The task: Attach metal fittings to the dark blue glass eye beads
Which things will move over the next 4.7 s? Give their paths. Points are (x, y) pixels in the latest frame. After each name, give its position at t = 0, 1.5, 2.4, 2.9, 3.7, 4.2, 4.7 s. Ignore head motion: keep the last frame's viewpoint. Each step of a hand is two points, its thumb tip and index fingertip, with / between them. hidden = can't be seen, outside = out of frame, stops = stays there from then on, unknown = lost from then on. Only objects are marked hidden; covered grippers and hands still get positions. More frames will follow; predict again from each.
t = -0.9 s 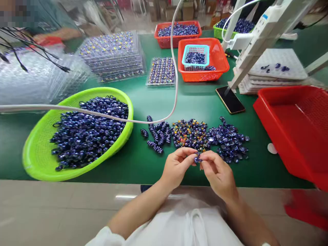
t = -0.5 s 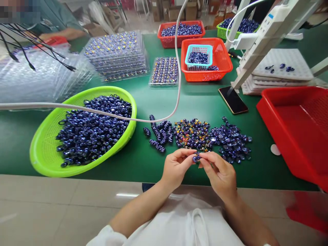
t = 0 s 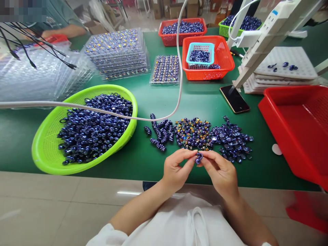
dark blue eye bead assembly: (198, 158) (199, 160) (198, 168) (190, 162) hidden hidden hidden
dark blue eye bead with metal fitting: hidden hidden hidden hidden (197, 157) (202, 155) (199, 164)
left hand: (196, 159)/(200, 154) (200, 159)/(197, 161) (206, 176)/(206, 164) (198, 173)/(195, 151) (150, 137)/(149, 126) (201, 159)/(202, 148) (201, 165)/(199, 163)
right hand: (202, 159)/(198, 154) (202, 162)/(199, 154) (200, 171)/(195, 168) (192, 166)/(186, 160) (215, 147)/(214, 142) (208, 155)/(206, 155) (199, 168)/(193, 158)

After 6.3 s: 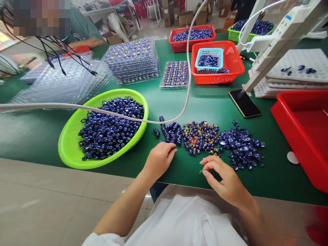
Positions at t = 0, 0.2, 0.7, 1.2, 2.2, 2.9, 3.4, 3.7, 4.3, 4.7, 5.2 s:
dark blue eye bead with metal fitting: (201, 171) (202, 167) (204, 164) (206, 161) (205, 164) (203, 163) (202, 162) (204, 164) (206, 162) (203, 165) (206, 166)
left hand: (176, 151)/(177, 149) (189, 156)/(187, 155) (204, 157)/(200, 152) (206, 161)/(206, 154) (204, 167)/(207, 162) (204, 161)/(204, 158) (204, 161)/(203, 160) (207, 163)/(208, 161) (209, 166)/(210, 161) (205, 160)/(205, 159) (209, 162)/(209, 159)
right hand: (207, 171)/(206, 174) (206, 168)/(205, 171) (208, 169)/(206, 169) (215, 164)/(214, 165) (208, 163)/(209, 167) (209, 159)/(206, 159) (214, 167)/(211, 165) (208, 168)/(205, 167) (209, 162)/(210, 163) (214, 171)/(205, 166) (214, 169)/(209, 166)

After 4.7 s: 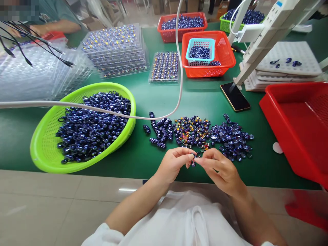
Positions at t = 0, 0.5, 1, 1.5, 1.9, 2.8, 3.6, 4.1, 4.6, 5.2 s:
dark blue eye bead with metal fitting: (194, 161) (198, 161) (197, 161) (197, 160) (198, 161) (202, 162) (198, 156) (196, 156) (196, 156) (199, 156)
left hand: (196, 156)/(196, 154) (199, 157)/(199, 154) (197, 161)/(201, 156) (195, 159)/(201, 154) (196, 161)/(202, 154) (198, 163)/(207, 158) (198, 156)/(201, 153) (196, 154)/(198, 151) (197, 156)/(196, 150) (195, 159)/(202, 151)
right hand: (205, 166)/(195, 161) (205, 164)/(200, 161) (205, 162)/(199, 155) (203, 160)/(198, 154) (203, 159)/(199, 159) (203, 159)/(200, 160) (217, 151)/(214, 149) (203, 156)/(200, 152) (199, 158)/(199, 153) (201, 156)/(200, 154)

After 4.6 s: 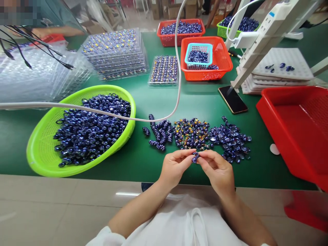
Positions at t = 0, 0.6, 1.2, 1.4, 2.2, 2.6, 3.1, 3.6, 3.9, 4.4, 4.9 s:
dark blue eye bead with metal fitting: (195, 158) (199, 158) (197, 165) (199, 162) (199, 165) (198, 165) (197, 168) (157, 147) hidden hidden hidden
dark blue eye bead with metal fitting: hidden hidden hidden hidden hidden hidden hidden hidden (196, 158) (196, 158) (202, 162)
left hand: (197, 157)/(196, 152) (195, 161)/(201, 153) (194, 165)/(202, 160) (194, 162)/(202, 157) (199, 162)/(197, 163) (205, 176)/(205, 154) (203, 177)/(205, 164) (159, 152)/(157, 142) (118, 128)/(109, 118) (192, 161)/(196, 153) (199, 163)/(199, 159)
right hand: (199, 160)/(198, 155) (201, 158)/(199, 156) (197, 163)/(193, 156) (199, 160)/(194, 153) (201, 164)/(197, 155) (201, 168)/(195, 164) (199, 171)/(194, 168) (201, 161)/(196, 148) (215, 151)/(212, 148) (209, 155)/(208, 157) (207, 158)/(206, 155)

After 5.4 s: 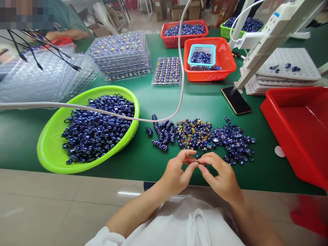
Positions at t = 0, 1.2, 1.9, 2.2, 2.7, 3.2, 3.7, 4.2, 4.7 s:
left hand: (196, 164)/(196, 154) (174, 142)/(176, 145) (198, 160)/(200, 150) (197, 162)/(201, 155) (197, 165)/(202, 159) (195, 167)/(199, 161) (197, 160)/(197, 157) (198, 160)/(197, 158) (201, 162)/(202, 158)
right hand: (203, 166)/(200, 164) (202, 167)/(199, 170) (202, 167)/(199, 166) (206, 162)/(205, 163) (201, 162)/(201, 165) (198, 164)/(202, 168) (199, 158)/(199, 161) (204, 167)/(201, 163) (204, 159)/(203, 162)

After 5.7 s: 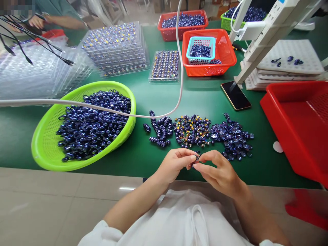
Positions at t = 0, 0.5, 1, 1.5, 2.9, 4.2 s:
right hand: (203, 168)/(194, 168) (204, 162)/(199, 157) (202, 159)/(199, 156) (204, 160)/(200, 158) (202, 160)/(200, 159) (199, 156)/(198, 157)

